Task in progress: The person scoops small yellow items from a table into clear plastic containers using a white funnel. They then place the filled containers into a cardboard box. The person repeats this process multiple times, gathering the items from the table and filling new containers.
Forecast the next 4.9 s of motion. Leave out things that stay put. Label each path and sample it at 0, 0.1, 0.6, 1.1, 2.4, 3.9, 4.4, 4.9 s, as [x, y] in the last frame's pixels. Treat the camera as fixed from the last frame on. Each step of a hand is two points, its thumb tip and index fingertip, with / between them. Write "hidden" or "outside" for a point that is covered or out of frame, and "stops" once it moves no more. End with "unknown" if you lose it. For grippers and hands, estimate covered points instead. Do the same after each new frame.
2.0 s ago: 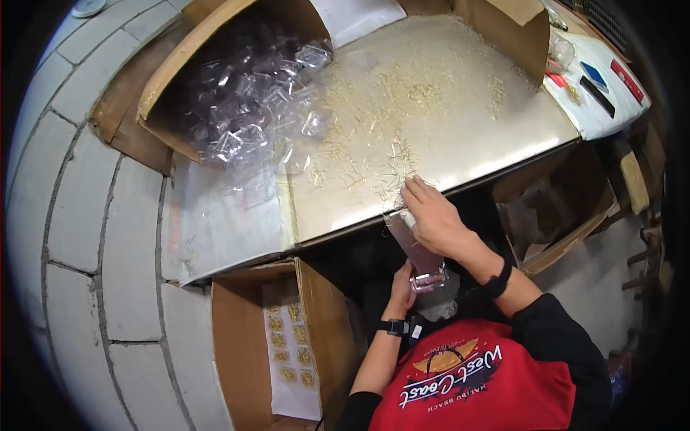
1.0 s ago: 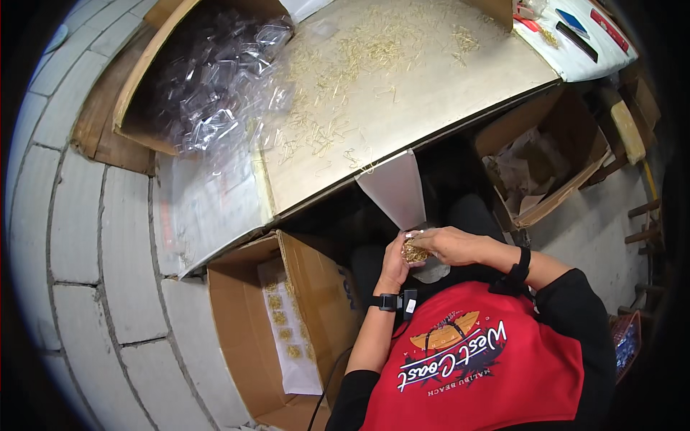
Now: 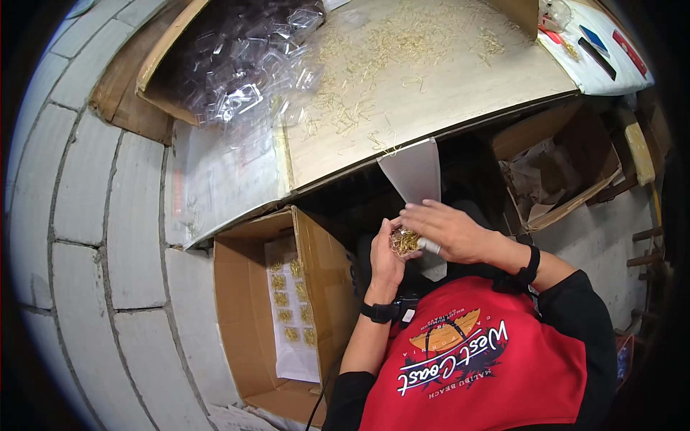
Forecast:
clear plastic container: [405, 241] [402, 242] [405, 232] [394, 232] [361, 349] hidden hidden hidden
clear plastic container: hidden hidden hidden hidden hidden [276, 109] [261, 130] [351, 219]
left hand: [386, 221]/[407, 218] [383, 220]/[405, 214] [382, 226]/[395, 216] [362, 224]/[381, 215] [348, 357]/[351, 357] [293, 119]/[273, 117] [261, 125]/[261, 125] [336, 216]/[348, 204]
right hand: [425, 243]/[406, 221] [424, 254]/[400, 235] [426, 236]/[409, 214] [417, 232]/[402, 212] [414, 232]/[401, 226] [343, 130]/[335, 111] [386, 113]/[397, 80] [369, 113]/[352, 95]

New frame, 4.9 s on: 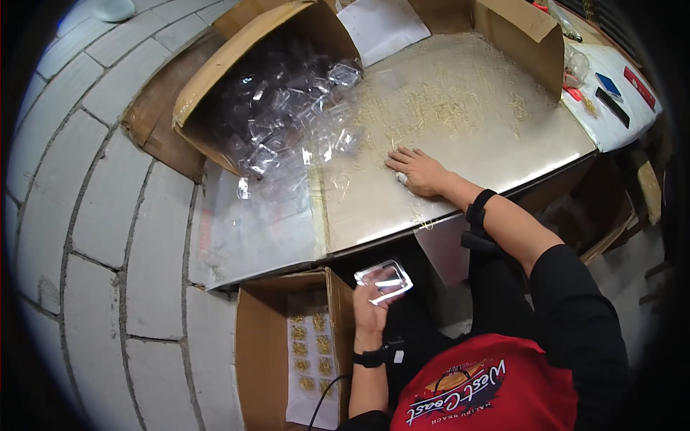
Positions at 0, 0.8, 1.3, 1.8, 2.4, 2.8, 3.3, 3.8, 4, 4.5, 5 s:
clear plastic container: [384, 282] [456, 293] [454, 298] [456, 292] [450, 308] [442, 304] [429, 311] [457, 293] [457, 289] [454, 306] [446, 305]
left hand: [371, 279]/[382, 268] [433, 277]/[450, 274] [436, 281]/[453, 284] [439, 274]/[455, 272] [435, 292]/[451, 290] [429, 289]/[441, 284] [416, 301]/[425, 300] [442, 277]/[456, 276] [441, 275]/[453, 272] [441, 291]/[453, 291] [432, 284]/[445, 284]
right hand: [405, 180]/[390, 161] [488, 262]/[476, 251] [465, 227]/[455, 210] [428, 227]/[414, 210] [477, 291]/[465, 280] [461, 312]/[443, 299] [494, 148]/[492, 131] [461, 191]/[455, 171] [434, 229]/[427, 208] [487, 281]/[478, 272] [466, 307]/[444, 296]

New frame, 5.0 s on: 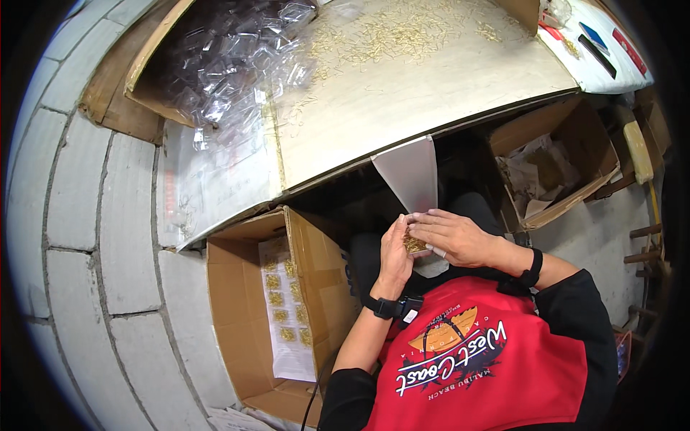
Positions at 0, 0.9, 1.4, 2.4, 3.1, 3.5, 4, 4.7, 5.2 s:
clear plastic container: [416, 240] [413, 236] [418, 232] [408, 231] [322, 243] [279, 334] [336, 357] hidden hidden
pile of small gold pins: [394, 34] [394, 34] [394, 34] [394, 34] [394, 34] [394, 34] [394, 34] [394, 34] [373, 51]
left hand: [399, 217]/[415, 217] [397, 220]/[411, 214] [393, 220]/[409, 214] [403, 254]/[403, 209] [286, 238]/[310, 228] [266, 331]/[272, 327] [325, 359]/[326, 359] [248, 197]/[249, 193] [297, 112]/[280, 105]
right hand: [439, 244]/[413, 229] [430, 240]/[411, 220] [432, 215]/[423, 195] [431, 246]/[412, 218] [399, 215]/[375, 195] [432, 202]/[402, 190] [417, 215]/[383, 209] [325, 154]/[310, 145] [387, 61]/[384, 44]

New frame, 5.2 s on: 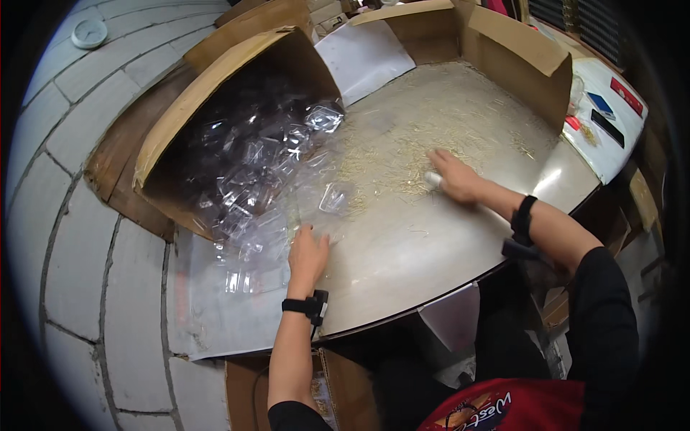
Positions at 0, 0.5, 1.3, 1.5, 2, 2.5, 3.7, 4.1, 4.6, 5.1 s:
clear plastic container: [313, 228] [322, 266] [430, 365] [459, 350] [461, 348] [459, 365] [446, 365] [450, 367] [465, 373] [470, 379]
pile of small gold pins: [404, 167] [419, 200] [393, 182] [400, 186] [392, 150] stops
left hand: [328, 239]/[308, 228] [333, 266]/[316, 244] [412, 355]/[426, 352] [438, 331]/[454, 328] [443, 335]/[459, 328] [443, 344]/[460, 343] [419, 351]/[440, 348] [424, 352]/[442, 348] [432, 354]/[462, 352] [440, 353]/[464, 352]
right hand: [425, 186]/[420, 163] [443, 214]/[436, 186] [425, 236]/[420, 211] [441, 280]/[435, 252] [511, 323]/[495, 312] [470, 361]/[454, 357] [466, 345]/[462, 339] [468, 350]/[465, 342] [469, 353]/[466, 345] [457, 362]/[455, 356]

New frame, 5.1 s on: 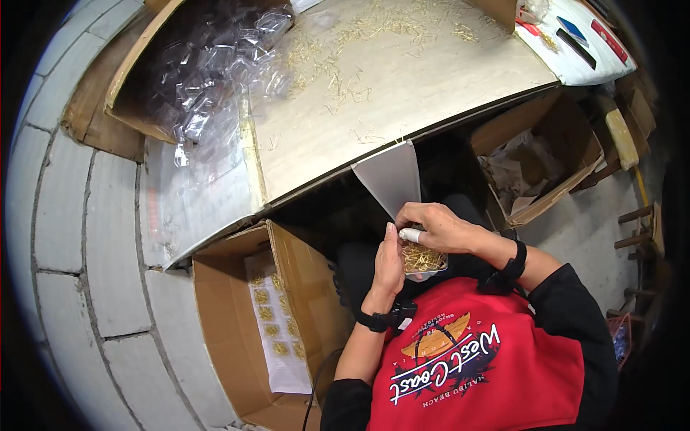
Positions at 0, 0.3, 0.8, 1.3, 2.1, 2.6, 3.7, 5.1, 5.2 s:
clear plastic container: [423, 258] [420, 256] [406, 240] [389, 248] [418, 242] [404, 245] [250, 356] hidden hidden
pile of small gold pins: [345, 45] [345, 45] [345, 45] [345, 45] [345, 45] [345, 45] hidden [321, 62] [338, 74]
left hand: [386, 224]/[416, 228] [385, 226]/[414, 232] [372, 228]/[399, 222] [368, 239]/[382, 236] [397, 222]/[413, 225] [391, 241]/[398, 224] [238, 356]/[244, 349] [293, 83]/[287, 85] [290, 82]/[287, 83]
right hand: [406, 234]/[403, 228] [405, 232]/[404, 229] [418, 214]/[406, 197] [404, 207]/[386, 184] [452, 208]/[440, 198] [423, 232]/[409, 219] [415, 221]/[390, 217] [326, 97]/[319, 77] [343, 107]/[332, 86]

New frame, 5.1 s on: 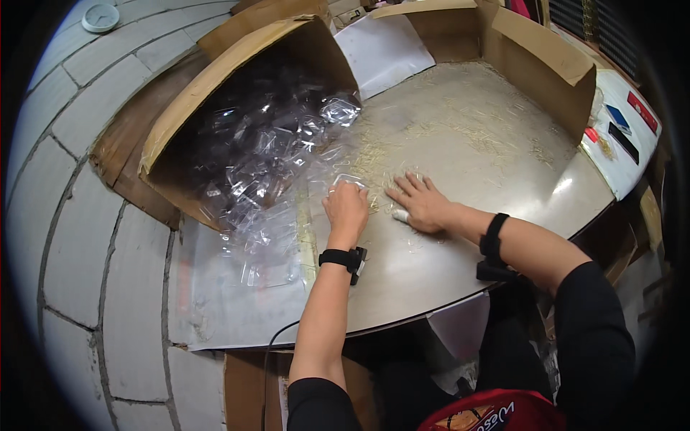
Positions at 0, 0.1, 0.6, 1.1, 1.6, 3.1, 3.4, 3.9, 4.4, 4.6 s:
clear plastic container: [347, 185] [345, 188] [398, 262] [416, 305] [450, 364] [454, 362] [448, 359] [454, 360] [463, 355] [463, 355]
pile of small gold pins: [394, 172] [413, 190] [450, 220] [450, 220] [425, 230] [370, 166] stops
left hand: [364, 195]/[357, 195] [363, 196]/[358, 194] [377, 285]/[384, 279] [392, 310]/[400, 294] [437, 352]/[448, 348] [448, 350]/[453, 347] [434, 344]/[449, 343] [436, 345]/[453, 344] [445, 339]/[460, 338] [449, 337]/[464, 336]
right hand: [397, 215]/[390, 189] [417, 231]/[405, 204] [406, 239]/[410, 227] [417, 289]/[415, 286] [413, 246]/[400, 224] [365, 299]/[346, 289] [375, 238]/[368, 215] [416, 257]/[403, 232] [425, 297]/[419, 275] [462, 343]/[454, 332]

